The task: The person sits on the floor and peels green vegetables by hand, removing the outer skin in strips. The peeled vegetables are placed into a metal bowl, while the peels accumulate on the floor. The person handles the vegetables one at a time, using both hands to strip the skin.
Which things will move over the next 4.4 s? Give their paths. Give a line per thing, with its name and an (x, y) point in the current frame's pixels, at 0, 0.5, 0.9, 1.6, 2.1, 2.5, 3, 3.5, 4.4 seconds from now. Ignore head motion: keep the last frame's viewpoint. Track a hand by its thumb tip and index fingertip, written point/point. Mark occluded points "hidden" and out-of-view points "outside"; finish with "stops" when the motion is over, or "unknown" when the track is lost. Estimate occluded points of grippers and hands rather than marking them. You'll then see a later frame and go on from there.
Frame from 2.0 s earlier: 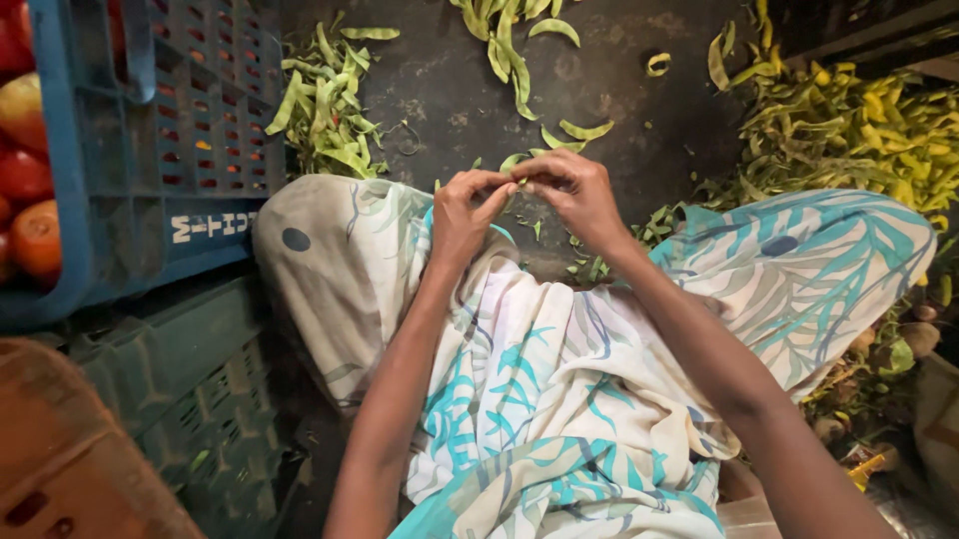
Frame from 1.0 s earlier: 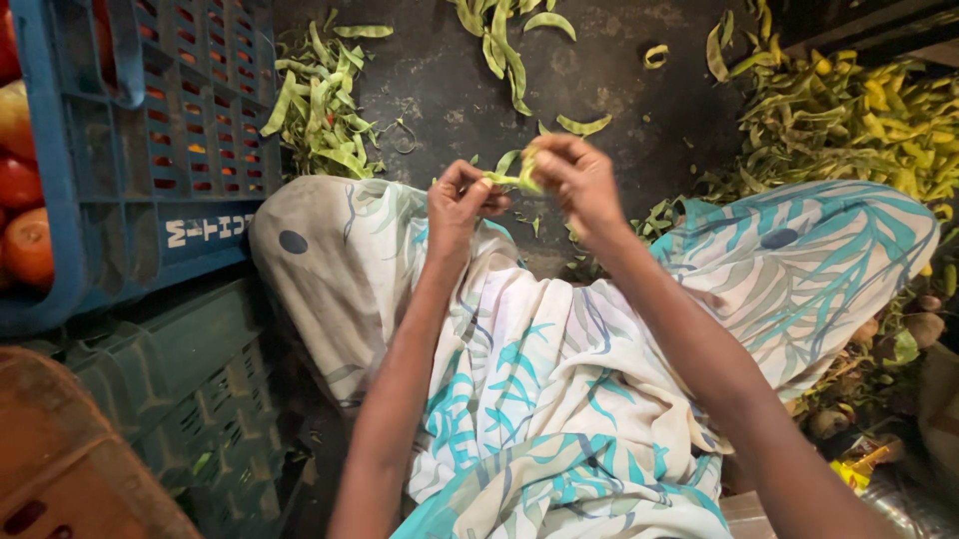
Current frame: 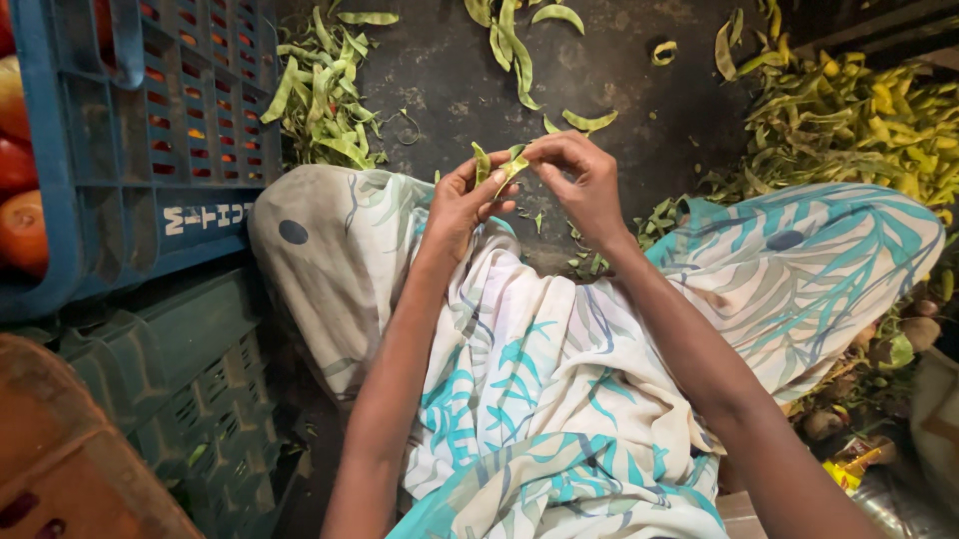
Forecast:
split green bean pod: (503, 174) (511, 178) (463, 150) (412, 167) (418, 165) (423, 163) (432, 167) (452, 170) (394, 160)
left hand: (501, 175)/(506, 157) (507, 185)/(505, 161) (457, 160)/(457, 144) (394, 159)/(413, 131) (404, 156)/(425, 131) (409, 154)/(433, 130) (420, 158)/(442, 134) (434, 167)/(457, 143) (424, 160)/(399, 128)
right hand: (541, 167)/(531, 155) (548, 156)/(546, 147) (552, 168)/(543, 170) (519, 265)/(508, 252) (539, 197)/(541, 186) (506, 230)/(504, 218) (545, 165)/(547, 163) (534, 199)/(538, 189) (514, 177)/(512, 175)

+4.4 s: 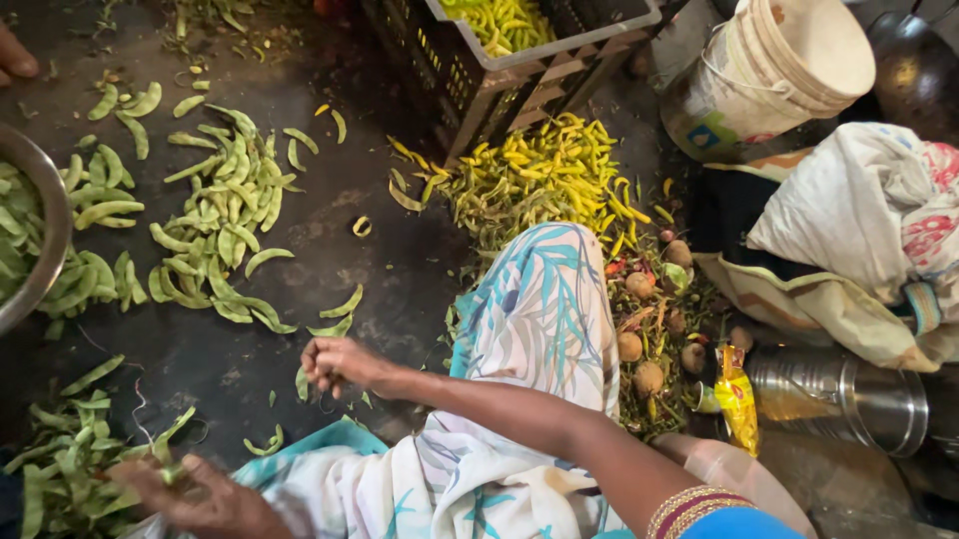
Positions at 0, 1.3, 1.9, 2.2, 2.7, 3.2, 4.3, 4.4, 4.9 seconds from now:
split green bean pod: (169, 473) hidden (284, 412) hidden hidden hidden hidden hidden hidden
flat green bean pod: (303, 383) hidden hidden (307, 362) (308, 400) (368, 392) hidden hidden hidden
flat green bean pod: (334, 332) (334, 332) (334, 332) (334, 332) (334, 332) (334, 332) (334, 332) (334, 332) (314, 346)
left hand: (199, 448)/(156, 444) (286, 422)/(277, 426) (271, 426)/(276, 434) (243, 437)/(209, 430) (303, 407)/(311, 406) (355, 403)/(352, 402) (273, 407)/(291, 405) (251, 424)/(243, 412) (276, 407)/(273, 386)
right hand: (308, 377)/(306, 375) (303, 416)/(299, 408) (293, 358)/(290, 360) (315, 344)/(315, 337) (317, 400)/(313, 397) (348, 316)/(339, 328) (326, 335)/(325, 343) (353, 285)/(350, 295) (319, 354)/(322, 344)

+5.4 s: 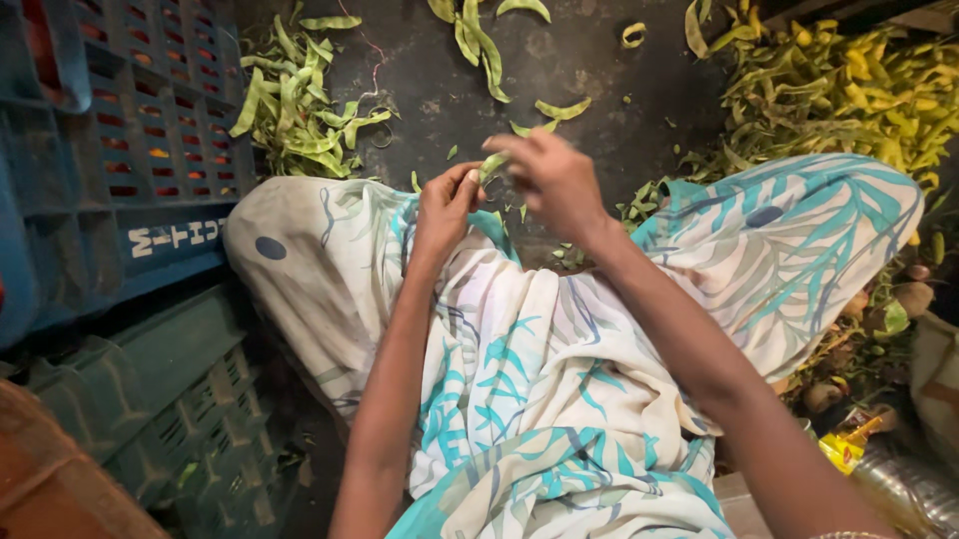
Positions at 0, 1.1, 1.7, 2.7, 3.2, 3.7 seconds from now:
flat green bean pod: (493, 165) hidden (424, 139) hidden hidden hidden
flat green bean pod: (532, 130) (532, 130) (532, 130) (503, 163) (486, 173) (497, 174)
left hand: (476, 173)/(487, 166) (478, 204)/(473, 201) (413, 157)/(420, 162) (475, 173)/(474, 144) (470, 164)/(471, 168) (482, 167)/(488, 172)
right hand: (518, 175)/(501, 149) (497, 208)/(497, 202) (505, 162)/(505, 141) (513, 167)/(517, 156) (502, 177)/(499, 164) (502, 160)/(501, 156)

